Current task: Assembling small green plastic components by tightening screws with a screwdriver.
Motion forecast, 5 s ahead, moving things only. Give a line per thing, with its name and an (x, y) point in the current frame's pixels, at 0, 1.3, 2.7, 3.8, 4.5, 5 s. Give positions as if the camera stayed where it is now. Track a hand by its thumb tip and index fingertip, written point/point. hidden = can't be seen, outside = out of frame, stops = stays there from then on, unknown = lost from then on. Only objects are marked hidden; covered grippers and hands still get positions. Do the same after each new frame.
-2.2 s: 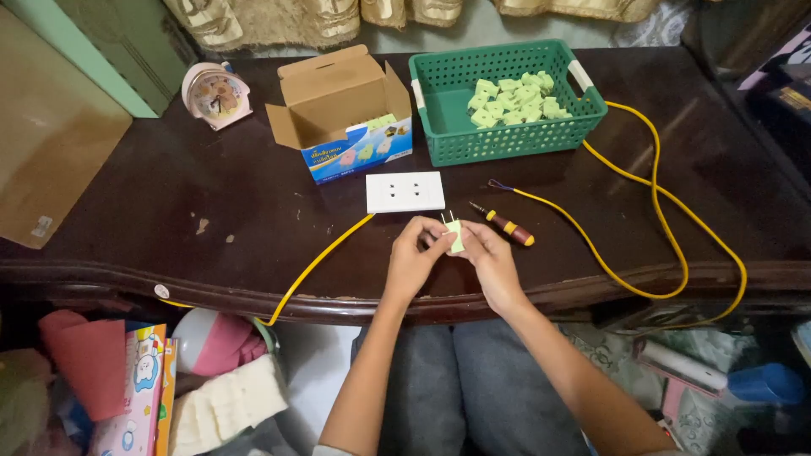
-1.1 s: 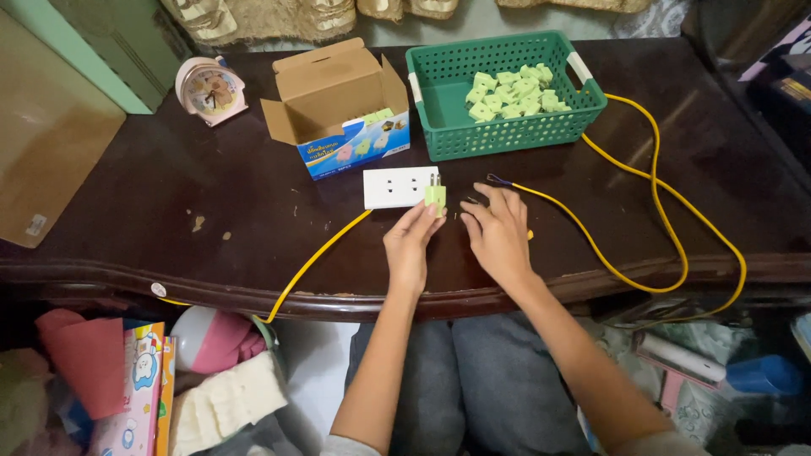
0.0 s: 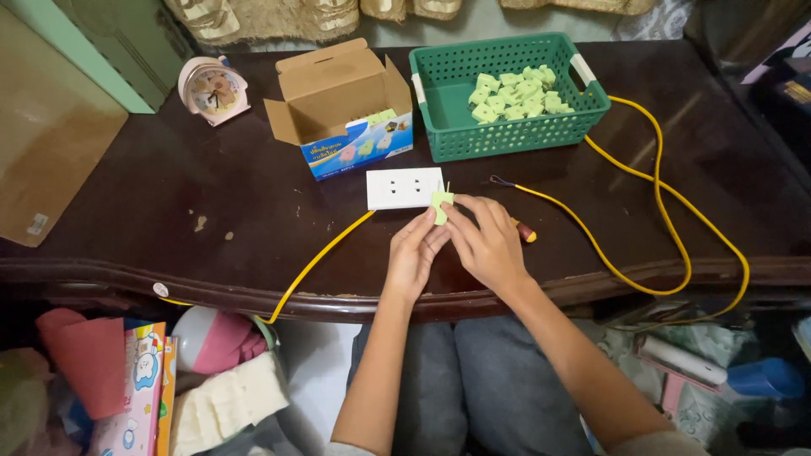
red and yellow screwdriver: (525, 232) (460, 221) (471, 221) (465, 222) (463, 225) (473, 223)
right hand: (446, 222)/(441, 205) (458, 229)/(465, 216) (461, 236)/(477, 221) (466, 220)/(469, 223) (467, 225)/(473, 228) (462, 215)/(474, 225)

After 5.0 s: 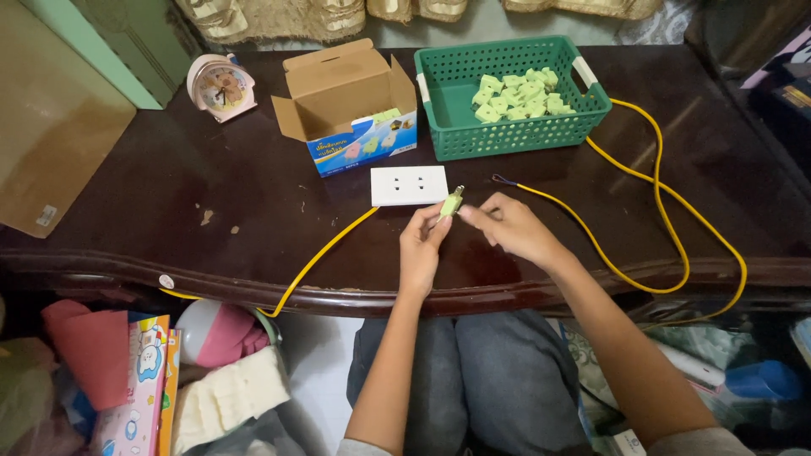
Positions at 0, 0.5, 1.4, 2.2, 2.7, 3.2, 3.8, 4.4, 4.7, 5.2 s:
light green plastic plug: (451, 204) (452, 207) (452, 205) (393, 162) hidden hidden (358, 126) hidden hidden hidden
red and yellow screwdriver: (479, 217) (474, 222) (471, 222) (499, 203) (495, 207) stops
left hand: (449, 214)/(446, 200) (449, 218)/(447, 204) (448, 216)/(447, 202) (407, 173)/(388, 151) (390, 128)/(378, 116) (395, 130)/(395, 127) (364, 124)/(353, 109) (366, 146)/(368, 127) (357, 145)/(366, 142) (355, 145)/(367, 139)
right hand: (466, 212)/(477, 222) (472, 213)/(474, 240) (467, 219)/(474, 237) (497, 205)/(494, 216) (493, 213)/(489, 226) stops

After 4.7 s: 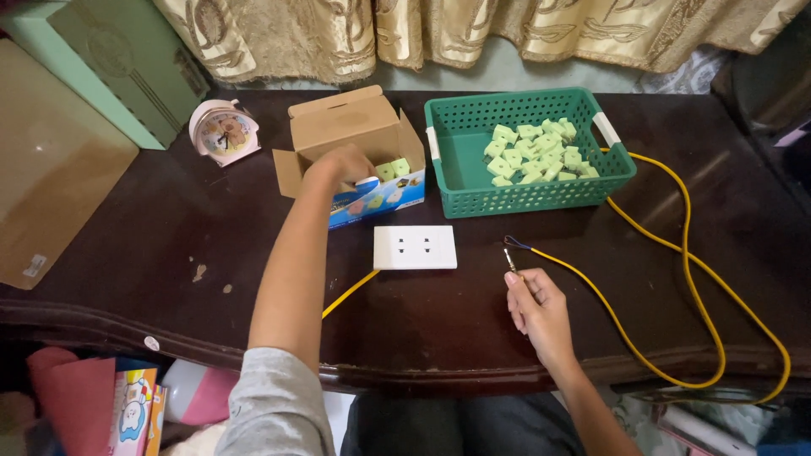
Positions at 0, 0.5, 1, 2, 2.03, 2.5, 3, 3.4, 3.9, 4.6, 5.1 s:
left hand: (367, 184)/(376, 181) (365, 186)/(378, 180) (378, 179)/(383, 177) (394, 178)/(400, 174) (394, 176)/(400, 173) (388, 181)/(402, 180) (391, 179)/(404, 177) (392, 177)/(405, 177) (392, 178)/(406, 178) (391, 175)/(410, 178) (402, 181)/(406, 168)

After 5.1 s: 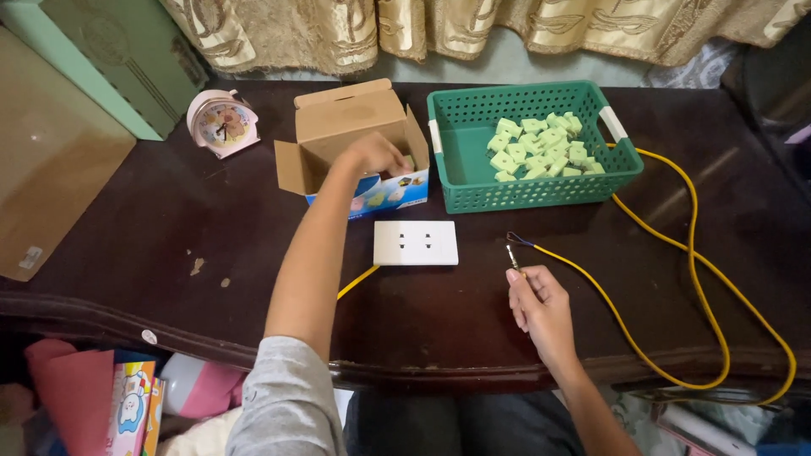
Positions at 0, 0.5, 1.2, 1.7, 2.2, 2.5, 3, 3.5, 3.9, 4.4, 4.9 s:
left hand: (405, 176)/(409, 163) (398, 173)/(409, 173) (394, 172)/(409, 173) (405, 209)/(390, 183) (394, 209)/(403, 180) (393, 208)/(403, 181) (374, 215)/(359, 205) (383, 214)/(361, 209) (386, 212)/(364, 203) (379, 215)/(358, 199) (492, 164)/(496, 165)

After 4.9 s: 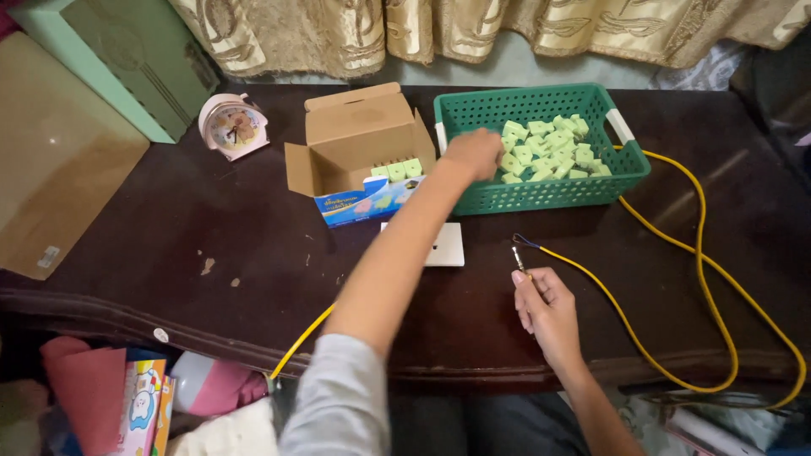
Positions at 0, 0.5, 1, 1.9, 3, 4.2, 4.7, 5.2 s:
red and yellow screwdriver: (521, 266) (523, 262) (528, 253) (508, 283) (483, 281) stops
light green plastic plug: hidden hidden (517, 183) (478, 302) (476, 301) stops
left hand: (493, 168)/(498, 169) (495, 178)/(498, 177) (502, 200)/(512, 166) (479, 320)/(473, 293) (476, 320)/(470, 294) (472, 316)/(469, 287) stops
right hand: (519, 274)/(513, 284) (520, 270)/(513, 281) (523, 257)/(518, 259) (505, 274)/(521, 258) (488, 266)/(487, 258) (474, 267)/(488, 250) (499, 251)/(484, 224) (491, 255)/(472, 237)

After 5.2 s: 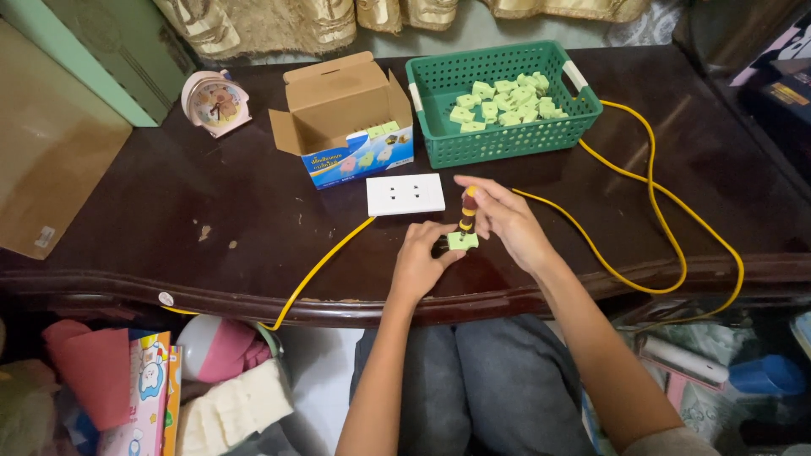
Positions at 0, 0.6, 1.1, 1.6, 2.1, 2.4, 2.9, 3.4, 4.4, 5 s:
right hand: (476, 190)/(459, 180) (466, 198)/(455, 192) (463, 199)/(454, 193) (466, 200)/(462, 195) (463, 204)/(469, 197) (481, 190)/(457, 187) (481, 189)/(456, 187) (475, 195)/(459, 187) (480, 200)/(475, 192) (473, 206)/(467, 194)

